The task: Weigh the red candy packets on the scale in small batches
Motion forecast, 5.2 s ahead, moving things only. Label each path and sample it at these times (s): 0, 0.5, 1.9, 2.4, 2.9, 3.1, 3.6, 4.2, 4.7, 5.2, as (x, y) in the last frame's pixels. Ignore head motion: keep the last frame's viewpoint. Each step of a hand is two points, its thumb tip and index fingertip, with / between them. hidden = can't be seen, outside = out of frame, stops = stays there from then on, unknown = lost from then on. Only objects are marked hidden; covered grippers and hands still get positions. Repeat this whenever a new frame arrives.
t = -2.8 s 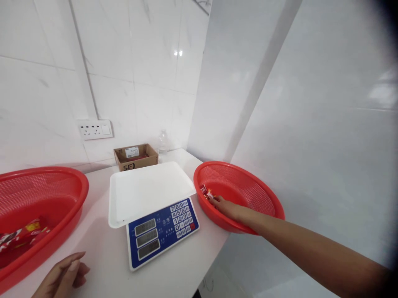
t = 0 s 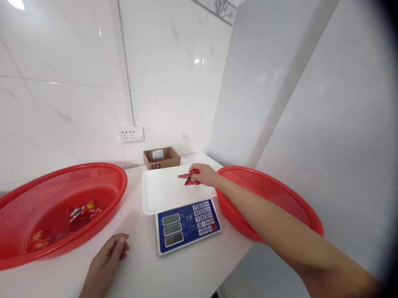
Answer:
bunch of red candy packets: (189, 177) (183, 188) stops
small dark red candy packet: hidden hidden hidden hidden hidden (241, 191) (199, 189) (203, 190) stops

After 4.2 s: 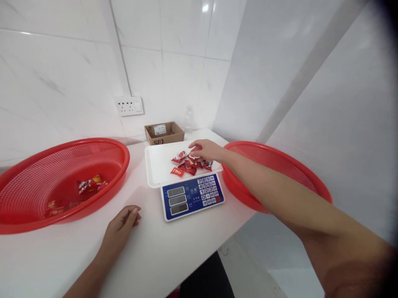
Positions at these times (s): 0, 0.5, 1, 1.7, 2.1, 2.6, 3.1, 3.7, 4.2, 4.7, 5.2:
small dark red candy packet: (207, 165) (207, 165) (207, 165) (207, 165) (207, 165) (207, 165) (202, 163) (214, 217) (211, 219) (212, 221) (210, 214)
left hand: (139, 209)/(140, 212) (139, 208)/(140, 212) (142, 208)/(141, 212) (145, 209)/(142, 214) (147, 212)/(145, 214) (143, 213)/(144, 215) (141, 213)/(144, 216) (142, 213)/(143, 215) stops
right hand: (191, 154)/(188, 149) (248, 164)/(244, 156) (215, 218)/(210, 219) (211, 215)/(211, 223) (209, 216)/(210, 224) (208, 172)/(203, 166) (206, 167)/(200, 156) (212, 200)/(211, 199) (206, 216)/(206, 212) (209, 210)/(206, 211) (205, 201)/(201, 200)

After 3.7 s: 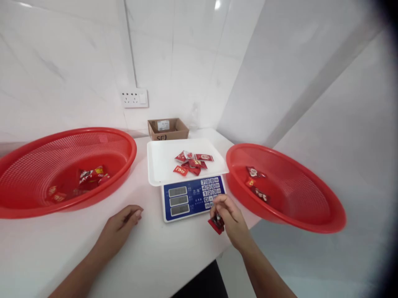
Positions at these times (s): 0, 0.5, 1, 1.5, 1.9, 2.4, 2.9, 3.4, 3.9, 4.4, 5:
bunch of red candy packets: (192, 162) (192, 162) (192, 162) (192, 162) (192, 162) (188, 164) (188, 166) (186, 168) (192, 166) stops
small dark red candy packet: (217, 223) (212, 224) (213, 227) (212, 219) (210, 202) (207, 184) (205, 170) (206, 168) stops
right hand: (216, 204)/(215, 203) (209, 221)/(208, 216) (213, 214)/(208, 215) (208, 205)/(204, 204) (210, 162)/(200, 149) (202, 159)/(193, 152) (192, 161)/(181, 154) (188, 165)/(175, 165) (227, 155)/(215, 153) (261, 180)/(255, 171) unknown

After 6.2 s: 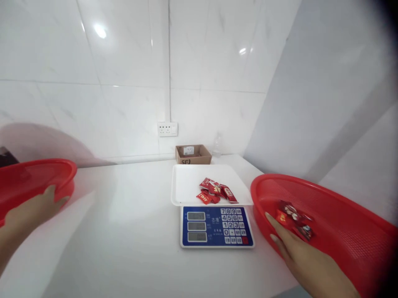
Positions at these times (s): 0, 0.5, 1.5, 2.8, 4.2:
red plastic basket: (323, 233) (350, 243) (363, 240) (357, 229) (336, 225)
bunch of red candy packets: (213, 191) (213, 191) (214, 191) hidden (154, 189)
red candy packet with round white logo: hidden hidden hidden (222, 200) (122, 206)
right hand: (275, 233)/(267, 213) (276, 230)/(267, 212) (297, 249)/(289, 233) (298, 255)/(290, 245) (295, 246)/(293, 235)

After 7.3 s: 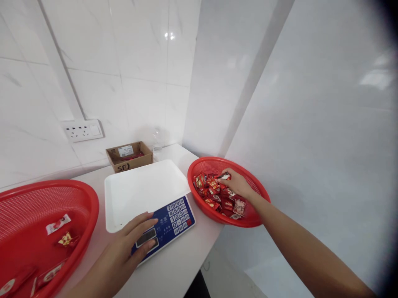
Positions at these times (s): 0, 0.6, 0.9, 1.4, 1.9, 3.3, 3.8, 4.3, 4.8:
red and yellow candy packet: (224, 177) (143, 185) (128, 188) (138, 192) (139, 198) (137, 191) stops
dark red candy packet with white lettering: hidden (154, 207) (144, 214) (113, 199) (103, 199) (117, 202) (120, 203) (133, 205) (158, 200)
crimson candy packet with white logo: hidden hidden hidden hidden hidden hidden hidden (114, 203) (102, 193)
left hand: (151, 240)/(157, 224) (157, 199)/(154, 181) (145, 200)/(144, 184) (108, 192)/(108, 181) (98, 192)/(99, 181) (117, 196)/(114, 184) (119, 196)/(116, 184) (137, 202)/(132, 187) (111, 194)/(102, 178)
right hand: (220, 179)/(221, 176) (146, 181)/(153, 174) (138, 184)/(147, 172) (146, 191)/(152, 178) (155, 194)/(152, 191) (170, 191)/(163, 184) (154, 203)/(149, 193) (133, 213)/(131, 206) (165, 199)/(156, 196)

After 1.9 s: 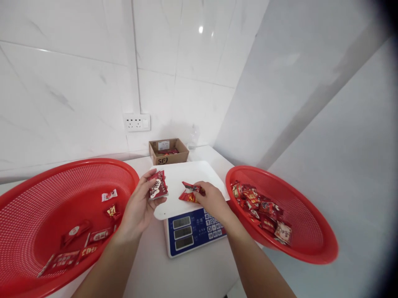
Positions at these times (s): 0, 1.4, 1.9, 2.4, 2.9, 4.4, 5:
dark red candy packet with white lettering: (157, 186) (168, 192) (171, 194) (182, 199) (200, 199) (186, 197) (186, 197)
crimson candy packet with white logo: hidden hidden hidden (175, 194) (163, 181) (194, 207) (213, 187)
left hand: (156, 179)/(156, 170) (171, 187)/(167, 175) (175, 187)/(168, 175) (189, 198)/(181, 182) (166, 184)/(156, 167) (194, 216)/(193, 212) (183, 195)/(184, 189)
right hand: (196, 192)/(192, 188) (210, 193)/(202, 184) (194, 201)/(189, 189) (183, 206)/(179, 199) (208, 200)/(198, 195) (193, 211)/(193, 210) (212, 191)/(210, 190)

